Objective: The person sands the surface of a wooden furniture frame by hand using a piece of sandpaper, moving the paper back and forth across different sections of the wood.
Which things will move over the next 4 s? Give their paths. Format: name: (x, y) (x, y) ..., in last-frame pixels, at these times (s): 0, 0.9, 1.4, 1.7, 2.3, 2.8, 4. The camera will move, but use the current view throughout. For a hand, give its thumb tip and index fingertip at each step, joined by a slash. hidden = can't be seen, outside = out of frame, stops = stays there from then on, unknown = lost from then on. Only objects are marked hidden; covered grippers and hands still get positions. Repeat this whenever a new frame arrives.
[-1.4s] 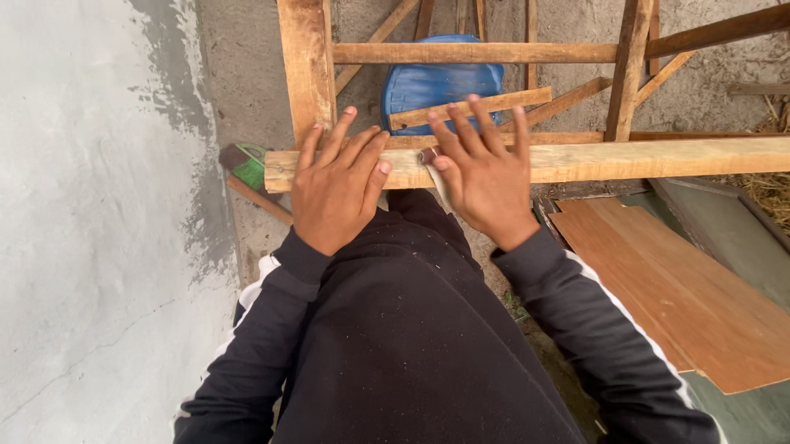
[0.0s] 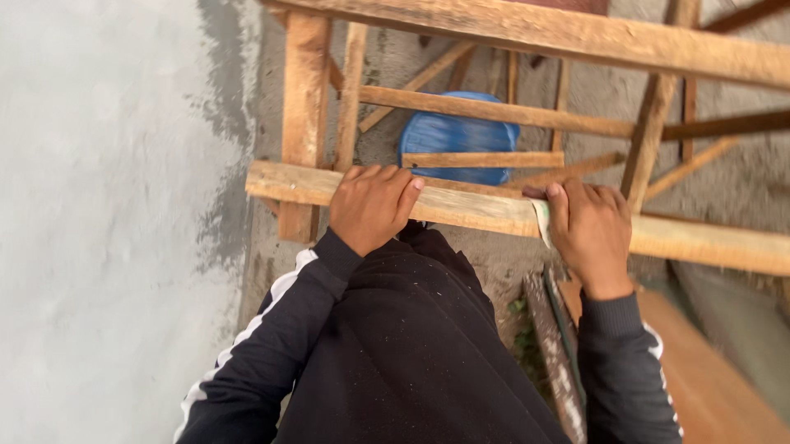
piece of reddish-brown sandpaper: (543, 210) (419, 178) (384, 173) (297, 180) (455, 195) (543, 208) (490, 195)
left hand: (419, 180)/(405, 189) (316, 158)/(320, 140) (292, 176)/(303, 160) (270, 158)/(285, 126) (288, 164)/(296, 140) (422, 198)/(433, 168) (479, 174)/(454, 194)
right hand: (553, 178)/(559, 195) (390, 145)/(408, 144) (375, 165)/(406, 187) (293, 204)/(316, 155) (424, 209)/(457, 165) (525, 210)/(555, 180) (490, 164)/(479, 177)

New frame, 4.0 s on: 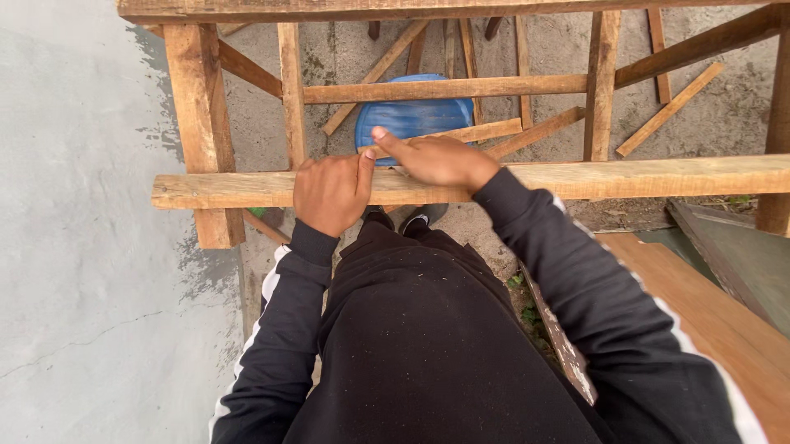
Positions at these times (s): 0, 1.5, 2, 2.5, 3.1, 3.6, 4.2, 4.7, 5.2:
piece of reddish-brown sandpaper: (402, 170) hidden (453, 175) (545, 171) (758, 168) (726, 168) outside (752, 170) outside
left hand: (372, 150)/(362, 175) (370, 155)/(359, 181) (372, 156)/(361, 178) (400, 176)/(399, 148) (611, 183)/(609, 146) (611, 164)/(600, 156) (613, 163)/(599, 152) (609, 168)/(604, 146) (616, 170)/(606, 142)
right hand: (381, 138)/(398, 155) (409, 133)/(430, 145) (442, 196)/(462, 152) (535, 190)/(546, 150) (717, 172)/(754, 129) (678, 202)/(729, 145) outside (727, 181)/(769, 133) outside

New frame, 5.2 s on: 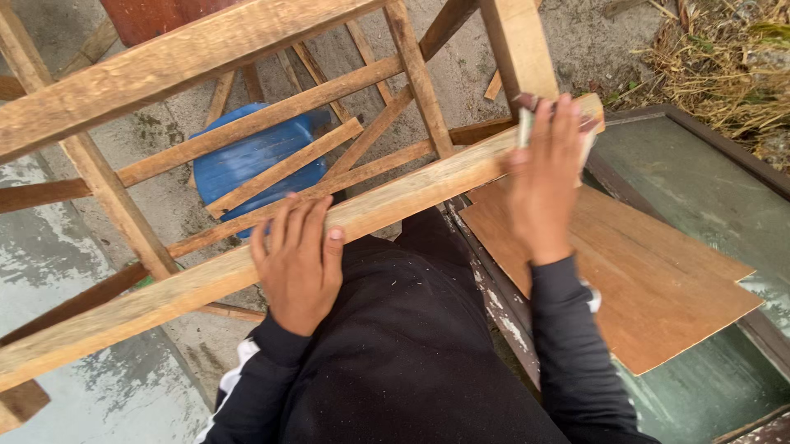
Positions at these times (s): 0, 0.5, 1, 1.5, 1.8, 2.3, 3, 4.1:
piece of reddish-brown sandpaper: (546, 127) (546, 130) (568, 105) (548, 103) (545, 94) (536, 96) (524, 6) outside
left hand: (338, 223)/(327, 193) (472, 149)/(452, 136) (468, 155)/(450, 164) (518, 117)/(508, 111) (497, 104)/(486, 106) (485, 104)/(476, 108) (500, 94)/(486, 93) outside/(504, 10)
right hand: (493, 154)/(520, 101) (532, 170)/(534, 109) (575, 127)/(556, 98) (567, 104)/(560, 94) (546, 84)/(542, 60) (586, 106)/(523, 104) outside outside

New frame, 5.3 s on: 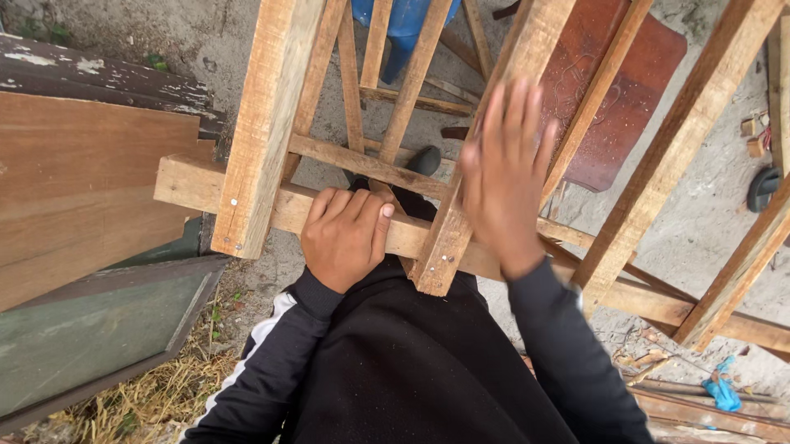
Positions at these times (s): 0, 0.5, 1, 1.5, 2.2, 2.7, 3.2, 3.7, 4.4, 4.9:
left hand: (387, 202)/(383, 203) (383, 199)/(380, 197) (385, 196)/(382, 196) (385, 197)/(382, 196) (392, 219)/(396, 209) (441, 253)/(433, 218) (472, 240)/(453, 189) (494, 209)/(461, 149) (501, 201)/(474, 140) (506, 187)/(507, 129)
right hand: (471, 157)/(495, 102) (469, 164)/(507, 109) (465, 175)/(490, 122) (438, 219)/(461, 165) (478, 166)/(493, 106) (462, 182)/(476, 123) (470, 159)/(482, 103) (489, 115)/(503, 52) outside outside

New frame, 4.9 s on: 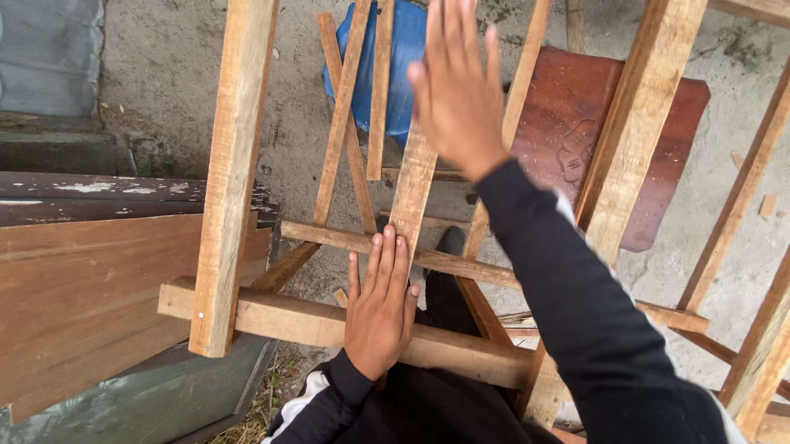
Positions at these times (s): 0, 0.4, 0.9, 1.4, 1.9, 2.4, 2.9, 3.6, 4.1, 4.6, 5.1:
piece of reddish-brown sandpaper: hidden hidden (436, 54) (441, 62) (436, 70) (426, 141) (412, 194) hidden hidden hidden (431, 151)
left hand: (410, 286)/(398, 239) (412, 280)/(398, 234) (412, 281)/(398, 235) (412, 278)/(400, 232) (410, 278)/(398, 231) (409, 282)/(379, 230) (319, 299)/(322, 285) (324, 298)/(324, 288) (317, 288)/(316, 281) (315, 279)/(315, 273) (318, 274)/(320, 273)
right hand: (416, 79)/(434, 24) (431, 47)/(439, 1) (450, 22)/outside (463, 29)/(447, 44) (459, 34)/(437, 41) (443, 123)/(444, 87) (415, 178)/(425, 148) (370, 271)/(397, 221) (354, 301)/(386, 273) (381, 192)/(405, 184) (422, 131)/(406, 84)

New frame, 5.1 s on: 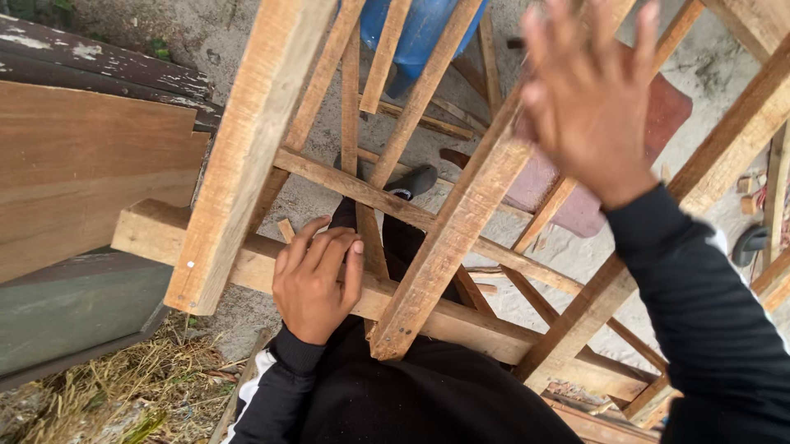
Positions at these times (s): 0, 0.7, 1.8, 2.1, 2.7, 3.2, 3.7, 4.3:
piece of reddish-brown sandpaper: (525, 123) (517, 113) hidden hidden (394, 327) (435, 326) hidden hidden
left hand: (354, 240)/(353, 238) (356, 238)/(355, 236) (361, 238)/(352, 237) (369, 255)/(358, 251) (377, 264)/(364, 259) (410, 325)/(417, 303) (420, 318)/(431, 301) (421, 316)/(430, 298)
right hand: (523, 95)/(527, 27) (521, 87)/(568, 16) (421, 260)/(437, 201) (423, 270)/(453, 217) (390, 338)/(413, 295) (434, 334)/(464, 314) (441, 331)/(468, 296) (446, 335)/(472, 301)

